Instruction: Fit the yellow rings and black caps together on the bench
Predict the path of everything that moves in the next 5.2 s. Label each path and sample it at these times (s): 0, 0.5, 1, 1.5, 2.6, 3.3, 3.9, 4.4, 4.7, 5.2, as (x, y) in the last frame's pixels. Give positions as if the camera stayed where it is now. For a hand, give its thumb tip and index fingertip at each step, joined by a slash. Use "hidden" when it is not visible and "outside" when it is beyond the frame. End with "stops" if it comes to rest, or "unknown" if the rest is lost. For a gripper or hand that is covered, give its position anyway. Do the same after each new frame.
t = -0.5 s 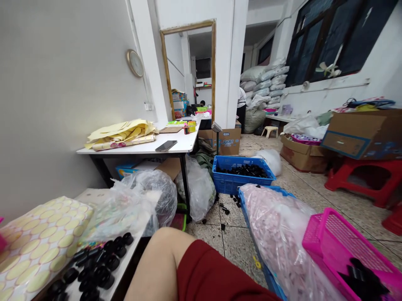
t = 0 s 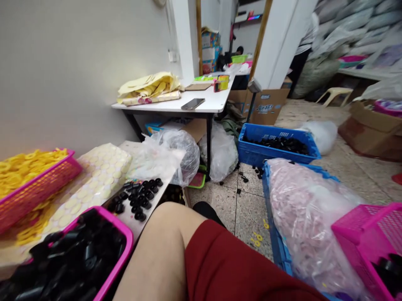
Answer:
black plastic cap: hidden hidden hidden outside outside outside (57, 290) (133, 228) (155, 201) (142, 206)

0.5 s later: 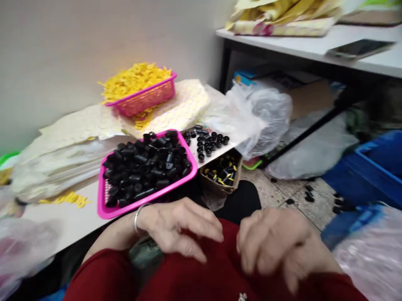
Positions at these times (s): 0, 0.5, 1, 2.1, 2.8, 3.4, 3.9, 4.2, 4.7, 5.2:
black plastic cap: hidden hidden (135, 159) (97, 176) (117, 173) (157, 170) (202, 164) (216, 154) (208, 151) (208, 151)
left hand: (204, 267)/(232, 246) (155, 167)/(152, 159) (135, 162)/(135, 156) (83, 173)/(100, 172) (124, 176)/(122, 169) (166, 176)/(161, 164) (190, 185)/(180, 167) (143, 166)/(138, 164) (139, 171)/(137, 163) (141, 172)/(132, 164)
right hand: outside/(253, 292) (187, 159)/(183, 160) (173, 154)/(170, 156) (155, 156)/(151, 158) (142, 170)/(131, 160) (171, 177)/(162, 170) (200, 168)/(199, 159) (212, 155)/(213, 149) (209, 160)/(211, 154) (185, 169)/(181, 167)

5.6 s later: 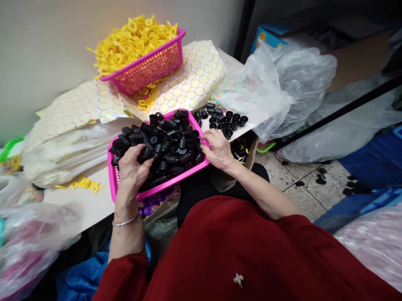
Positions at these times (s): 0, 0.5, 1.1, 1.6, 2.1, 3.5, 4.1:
black plastic cap: hidden hidden hidden (195, 137) (201, 143) (236, 157) (235, 156)
black plastic cap: hidden hidden hidden hidden (134, 136) (220, 146) hidden
left hand: (153, 156)/(146, 145) (156, 163)/(155, 155) (149, 159)/(145, 152) (140, 142)/(141, 135) (138, 139)/(135, 127) (222, 145)/(214, 144) (232, 158)/(229, 146)
right hand: (202, 144)/(198, 141) (187, 150)/(175, 150) (184, 148)/(182, 140) (200, 140)/(195, 130) (203, 148)/(199, 140) (232, 167)/(238, 158) (232, 165)/(235, 154)

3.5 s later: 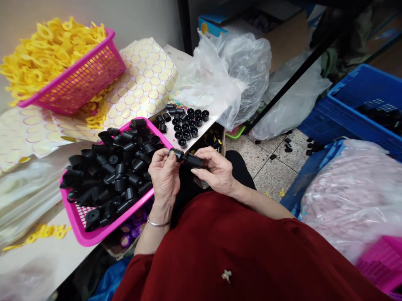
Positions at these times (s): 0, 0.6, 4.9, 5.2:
left hand: (175, 153)/(171, 152) (194, 161)/(189, 150) unknown

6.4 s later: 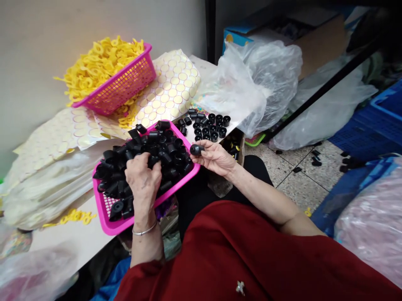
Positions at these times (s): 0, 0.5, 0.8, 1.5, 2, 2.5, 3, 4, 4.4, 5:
black plastic cap: (197, 150) (191, 155) (193, 164) (191, 169) (195, 168) (192, 171) (189, 179) (221, 168) (216, 152) (204, 145)
black plastic cap: hidden hidden hidden hidden hidden hidden (169, 193) hidden hidden (177, 181)
left hand: (158, 161)/(153, 156) (75, 183)/(85, 180) (122, 194)/(116, 194) (140, 180)/(140, 176) (130, 190)/(126, 182) (128, 186)/(117, 179) (170, 177)/(169, 169) (216, 162)/(214, 162) (218, 169)/(214, 165) (170, 175)/(181, 172)
right hand: (199, 153)/(196, 144) (193, 163)/(192, 152) (196, 169)/(196, 159) (193, 175)/(193, 163) (197, 174)/(197, 163) (194, 178)/(193, 165) (190, 188)/(186, 174) (215, 184)/(214, 159) (209, 151)/(213, 150) (199, 148)/(207, 148)

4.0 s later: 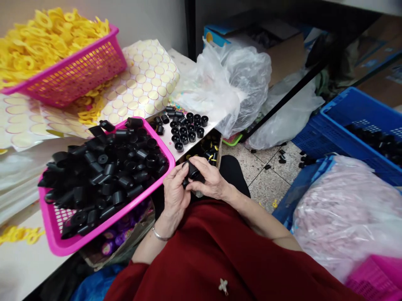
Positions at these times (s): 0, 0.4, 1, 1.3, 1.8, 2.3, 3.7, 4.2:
black plastic cap: (193, 171) (192, 153) (181, 146) stops
black plastic cap: hidden hidden (145, 187) (121, 195) (74, 221) (69, 234) (121, 202) hidden
black plastic cap: hidden hidden hidden hidden hidden hidden (136, 196) (143, 191)
left hand: (189, 166)/(188, 165) (190, 173)/(188, 168) (136, 182)/(151, 177) (101, 191)/(123, 188) (49, 222)/(74, 207) (66, 222)/(61, 228) (104, 188)/(126, 192) (132, 199)/(142, 171)
right hand: (188, 188)/(187, 162) (185, 153)/(189, 152) (176, 150)/(185, 149) (170, 155)/(174, 155) (146, 178)/(143, 177) (145, 176)/(141, 176) (139, 201)/(127, 199) (148, 198)/(138, 196)

